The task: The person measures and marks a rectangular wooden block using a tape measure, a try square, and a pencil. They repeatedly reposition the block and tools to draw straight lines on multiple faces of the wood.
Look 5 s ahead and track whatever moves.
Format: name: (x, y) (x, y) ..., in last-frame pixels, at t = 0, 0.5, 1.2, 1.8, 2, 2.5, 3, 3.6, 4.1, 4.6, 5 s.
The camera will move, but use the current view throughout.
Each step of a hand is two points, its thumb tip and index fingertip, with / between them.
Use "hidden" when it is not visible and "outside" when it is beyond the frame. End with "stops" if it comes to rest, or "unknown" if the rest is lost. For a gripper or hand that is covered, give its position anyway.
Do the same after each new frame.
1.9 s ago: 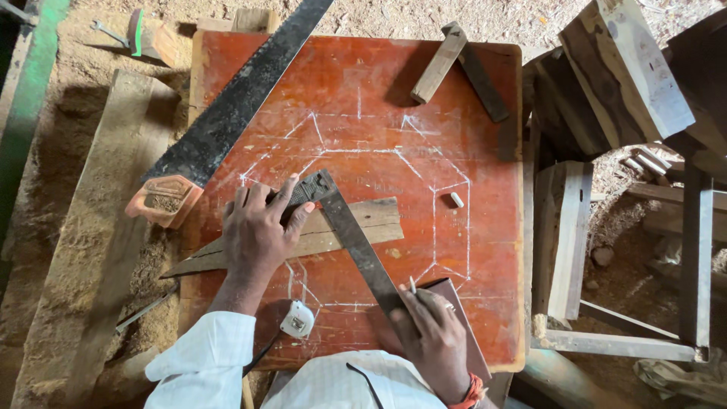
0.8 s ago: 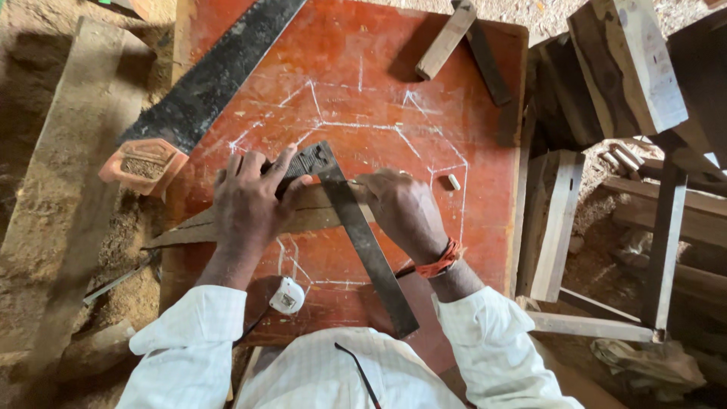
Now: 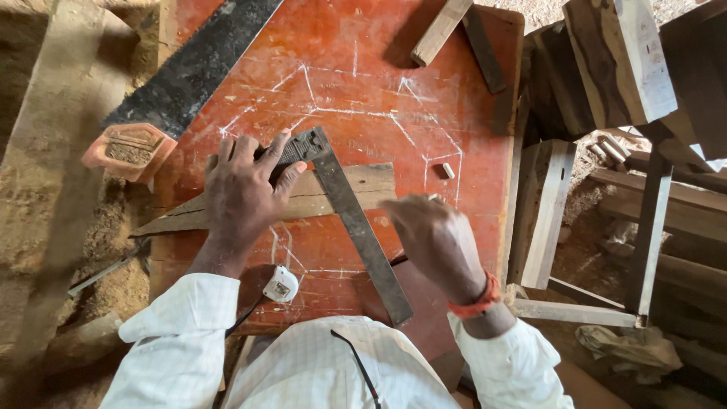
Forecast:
black metal try square: (337, 186) (338, 192) (389, 202) (590, 250) (598, 271) (567, 299) (551, 259) (465, 241) (327, 204) (331, 205) (335, 179)
tapered wooden block: (301, 198) (301, 198) (301, 198) (299, 188) (343, 149) (307, 216) (311, 219) (310, 191) (311, 221) (311, 221) (319, 210)
left hand: (305, 168)/(286, 134) (304, 171)/(283, 136) (339, 211)/(310, 146) (284, 193)/(308, 161) (323, 142)/(364, 156) (325, 220)/(336, 236) (293, 258)/(294, 194) (304, 174)/(305, 160) (227, 274)/(256, 244) (263, 256)/(309, 248) (283, 259)/(331, 221)
right hand: (394, 218)/(385, 207) (378, 218)/(364, 207) (419, 274)/(451, 250) (527, 320)/(542, 317) (522, 333)/(542, 330) (500, 361)/(524, 361) (487, 335)/(515, 320) (438, 329)/(469, 309) (436, 291)/(490, 286) (343, 270)/(327, 260) (339, 238)/(321, 237)

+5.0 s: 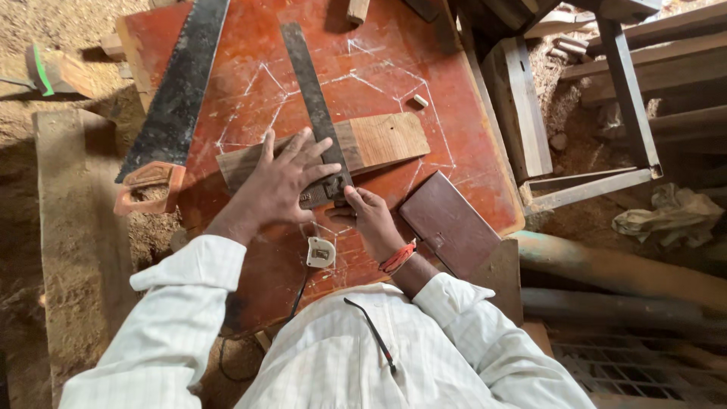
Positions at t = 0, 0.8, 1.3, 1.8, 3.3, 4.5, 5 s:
black metal try square: (326, 136) (327, 127) (321, 120) (322, 119) (346, 144) (444, 170) (348, 166)
tapered wooden block: (323, 152) (323, 149) (319, 149) (313, 150) (317, 156) (324, 203) (352, 192)
left hand: (311, 221)/(337, 168) (316, 217)/(342, 167) (315, 216)/(340, 167) (310, 216)/(337, 170) (302, 185)/(275, 114) (289, 196)/(270, 149) (341, 254)/(350, 193)
right hand: (350, 189)/(336, 196) (354, 185)/(340, 193) (378, 169)/(375, 149) (346, 138)/(348, 139) (370, 195)/(364, 195) (457, 224)/(454, 224) (366, 224)/(363, 229)

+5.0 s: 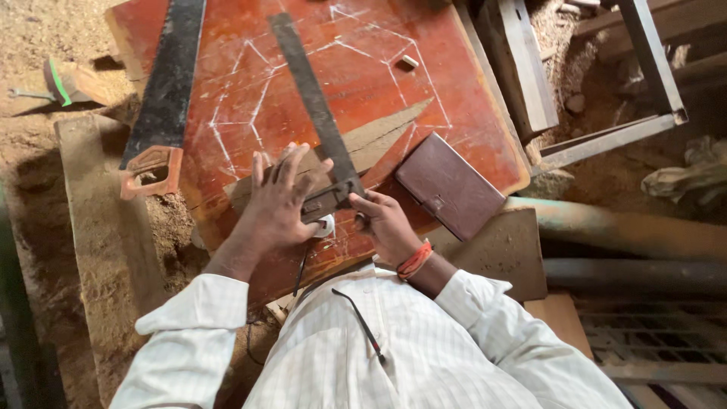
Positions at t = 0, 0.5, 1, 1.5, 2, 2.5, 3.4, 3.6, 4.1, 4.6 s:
black metal try square: (328, 136) (327, 133) (327, 133) (321, 128) (320, 128) (322, 130) (323, 133) (324, 136) (485, 137) (517, 119)
tapered wooden block: (327, 159) (324, 158) (322, 159) (317, 160) (314, 160) (313, 160) (315, 161) (315, 161) (331, 176) (333, 170)
left hand: (328, 227)/(330, 163) (321, 222)/(341, 174) (322, 222)/(342, 174) (322, 217)/(340, 170) (322, 218)/(338, 172) (319, 220)/(338, 171) (321, 218)/(338, 171) (319, 217)/(338, 170) (312, 218)/(293, 165) (310, 216)/(292, 166)
right hand: (354, 196)/(351, 201) (353, 192)/(350, 199) (354, 195)/(348, 199) (390, 167)/(381, 176) (365, 134)/(358, 129) (370, 187)/(367, 181) (392, 204)/(378, 200) (364, 200)/(356, 201) (506, 201)/(496, 198) (510, 190)/(502, 187)

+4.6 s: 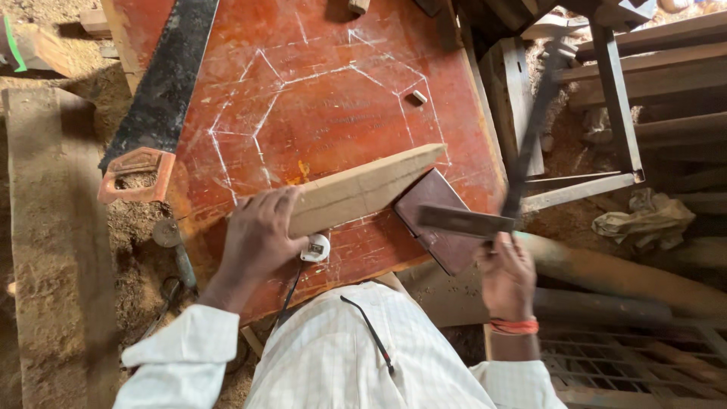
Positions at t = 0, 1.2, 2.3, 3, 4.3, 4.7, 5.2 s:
black metal try square: (519, 170) (336, 155) (339, 149) (340, 147) (333, 179) (352, 180) (357, 181)
tapered wooden block: (338, 197) (319, 186) (319, 179) (318, 181) (328, 194) stops
short pencil: hidden (414, 191) (360, 158) hidden (392, 245) (389, 248) (394, 225)
left hand: (310, 240)/(297, 189) (347, 229)/(353, 178) (352, 219)/(352, 170) (352, 220)/(353, 168) (309, 260)/(329, 214) (325, 260)/(347, 220) (330, 261)/(350, 221)
right hand: (505, 235)/(498, 232) (417, 210)/(409, 210) (367, 166)/(366, 153) (385, 197)/(380, 189) (400, 258)/(397, 242) (393, 263)/(391, 242) (397, 236)/(399, 224)

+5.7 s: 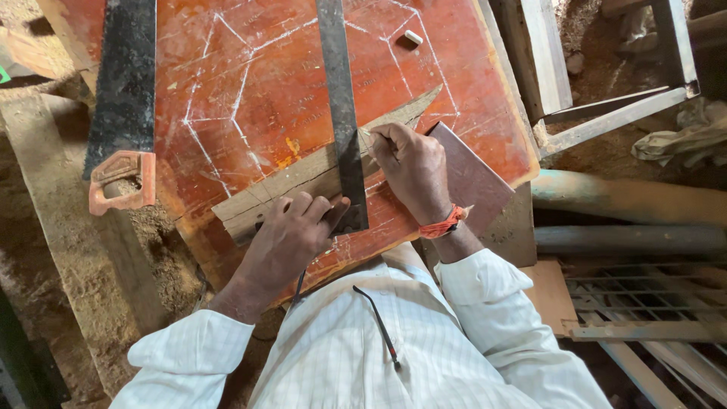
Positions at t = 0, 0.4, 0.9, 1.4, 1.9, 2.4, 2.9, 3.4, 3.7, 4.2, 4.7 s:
black metal try square: (346, 148) (347, 147) (346, 147) (345, 147) (345, 147) (345, 150) (249, 81) (261, 33) (253, 44) (250, 36) (250, 36)
short pencil: (371, 135) (369, 135) hidden hidden hidden hidden (503, 200) (511, 211) (502, 187) (517, 185) (533, 183)
left hand: (331, 241)/(342, 198) (335, 245)/(341, 198) (334, 250)/(343, 196) (331, 235)/(344, 195) (333, 245)/(342, 195) (328, 228)/(346, 194) (245, 172)/(246, 122) (257, 115)/(251, 73) (229, 103)/(217, 77) (399, 278)/(393, 278) (446, 266)/(434, 255)
right hand: (375, 138)/(376, 132) (375, 138)/(375, 136) (371, 141)/(373, 142) (390, 161)/(383, 155) (375, 139)/(372, 130) (381, 199)/(375, 196) (507, 215)/(497, 205) (519, 231)/(517, 213) (510, 204)/(500, 187) (520, 167)/(514, 150) (528, 210)/(517, 197)

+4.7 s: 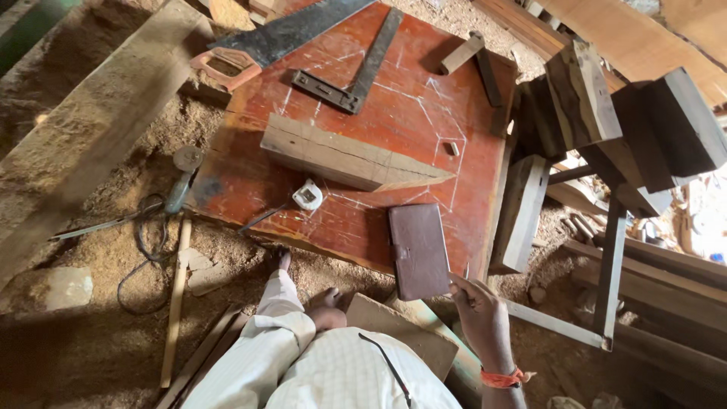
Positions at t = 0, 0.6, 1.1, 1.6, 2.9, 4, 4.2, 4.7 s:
tapered wooden block: (350, 160) (350, 160) (350, 160) (350, 160) (350, 160) (350, 160) (356, 158) (364, 174)
short pencil: (467, 270) (467, 276) (432, 256) (399, 170) (293, 121) hidden hidden hidden
left hand: (352, 332)/(348, 320) (343, 345)/(341, 342) (345, 324)/(340, 302) (270, 277)/(265, 278) (175, 225)/(181, 227) (264, 271)/(266, 266) (256, 297)/(255, 296) (221, 351)/(218, 357)
right hand: (453, 289)/(451, 275) (465, 292)/(456, 275) (424, 260)/(424, 241) (395, 172)/(396, 166) (291, 125)/(296, 120) (389, 193)/(417, 138) (379, 183)/(389, 146) (377, 205)/(391, 174)

